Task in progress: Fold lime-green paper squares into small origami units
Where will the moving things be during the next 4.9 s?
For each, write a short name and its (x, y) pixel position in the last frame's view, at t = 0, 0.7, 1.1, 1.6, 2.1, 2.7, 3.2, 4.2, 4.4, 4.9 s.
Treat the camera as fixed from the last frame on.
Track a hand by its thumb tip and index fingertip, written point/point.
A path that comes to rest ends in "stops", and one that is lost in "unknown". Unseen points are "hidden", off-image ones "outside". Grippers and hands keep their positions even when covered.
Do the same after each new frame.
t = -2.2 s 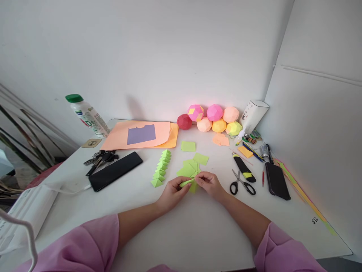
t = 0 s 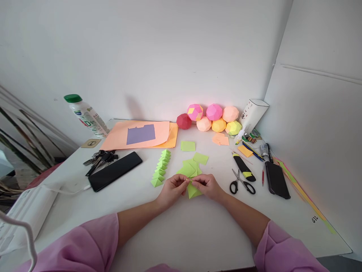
left hand: (190, 179)/(188, 183) (191, 184)/(190, 183) (191, 184)/(190, 186) (185, 178)/(185, 184) (190, 186)/(188, 188) (191, 185)/(188, 187) (186, 175)/(184, 181) (187, 176)/(184, 173) (186, 176)/(184, 172) (186, 177)/(185, 177)
right hand: (193, 183)/(190, 185) (193, 183)/(192, 186) (193, 185)/(193, 189) (194, 183)/(195, 186) (193, 186)/(194, 190) (192, 186)/(193, 188) (197, 177)/(199, 181) (194, 180)/(195, 179) stops

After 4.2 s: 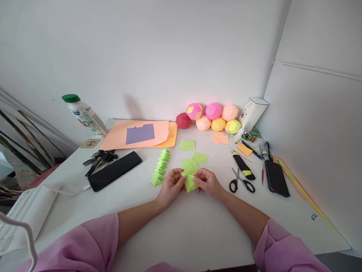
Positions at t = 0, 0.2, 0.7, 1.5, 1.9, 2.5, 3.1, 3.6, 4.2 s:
left hand: (186, 175)/(184, 173) (186, 175)/(183, 172) (185, 176)/(185, 177) (191, 182)/(191, 176) (190, 182)/(190, 176) (190, 181)/(189, 175) (190, 182)/(192, 180) stops
right hand: (194, 179)/(195, 178) (194, 179)/(195, 178) (194, 179)/(193, 177) (193, 181)/(192, 179) (193, 181)/(191, 180) (193, 183)/(189, 179) (192, 182)/(190, 178) (192, 181)/(191, 182) (191, 182)/(192, 185)

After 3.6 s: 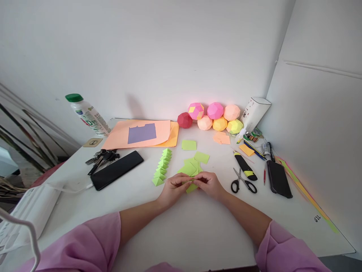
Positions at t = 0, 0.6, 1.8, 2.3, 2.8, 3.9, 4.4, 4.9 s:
left hand: (191, 182)/(194, 181) (192, 182)/(194, 181) (190, 179)/(187, 184) (192, 180)/(191, 185) (191, 180)/(188, 185) (192, 181)/(191, 176) stops
right hand: (193, 181)/(192, 182) (193, 182)/(193, 185) (193, 185)/(197, 187) (195, 180)/(196, 183) (195, 179)/(193, 173) (195, 181)/(192, 178) stops

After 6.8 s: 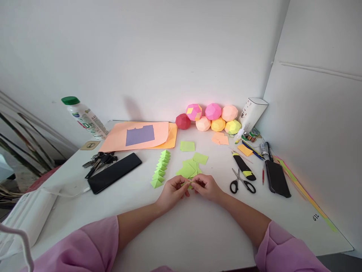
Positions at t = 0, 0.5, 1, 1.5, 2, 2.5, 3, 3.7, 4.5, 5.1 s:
left hand: (192, 182)/(190, 186) (191, 183)/(184, 192) (190, 181)/(185, 187) (189, 179)/(188, 186) (184, 175)/(184, 185) (184, 175)/(184, 185) (187, 177)/(188, 184) (188, 178)/(186, 184) (190, 181)/(192, 183) (190, 184)/(194, 183)

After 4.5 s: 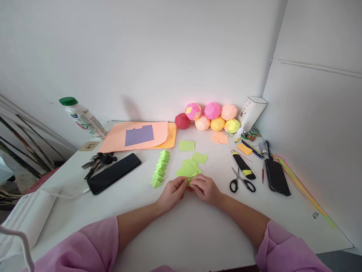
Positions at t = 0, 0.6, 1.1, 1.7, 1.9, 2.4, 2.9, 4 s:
left hand: (189, 180)/(191, 182) (190, 183)/(194, 182) (189, 182)/(190, 179) (189, 183)/(192, 179) (191, 186)/(193, 181) (193, 185)/(189, 192) (190, 183)/(187, 190) (186, 176)/(184, 182)
right hand: (193, 185)/(189, 187) (191, 184)/(191, 181) (192, 181)/(192, 183) (191, 182)/(194, 185) (192, 182)/(194, 185) (192, 182)/(194, 184) (191, 185)/(192, 185) (194, 182)/(195, 181)

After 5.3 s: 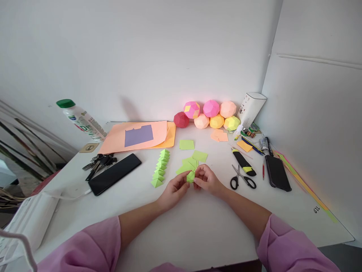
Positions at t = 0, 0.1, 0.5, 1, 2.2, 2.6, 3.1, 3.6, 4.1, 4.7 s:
left hand: (189, 183)/(192, 172) (189, 182)/(191, 171) (188, 181)/(192, 173) (189, 182)/(191, 171) (191, 182)/(191, 174) (189, 177)/(186, 183) (188, 175)/(186, 181) (189, 179)/(189, 177) (191, 182)/(193, 179) (191, 186)/(194, 176)
right hand: (194, 179)/(197, 174) (193, 181)/(194, 174) (192, 182)/(194, 184) (193, 181)/(197, 184) (193, 180)/(195, 183) (191, 187)/(199, 188) (192, 186)/(190, 186) (192, 184)/(188, 186) (193, 180)/(196, 179) (193, 186)/(192, 174)

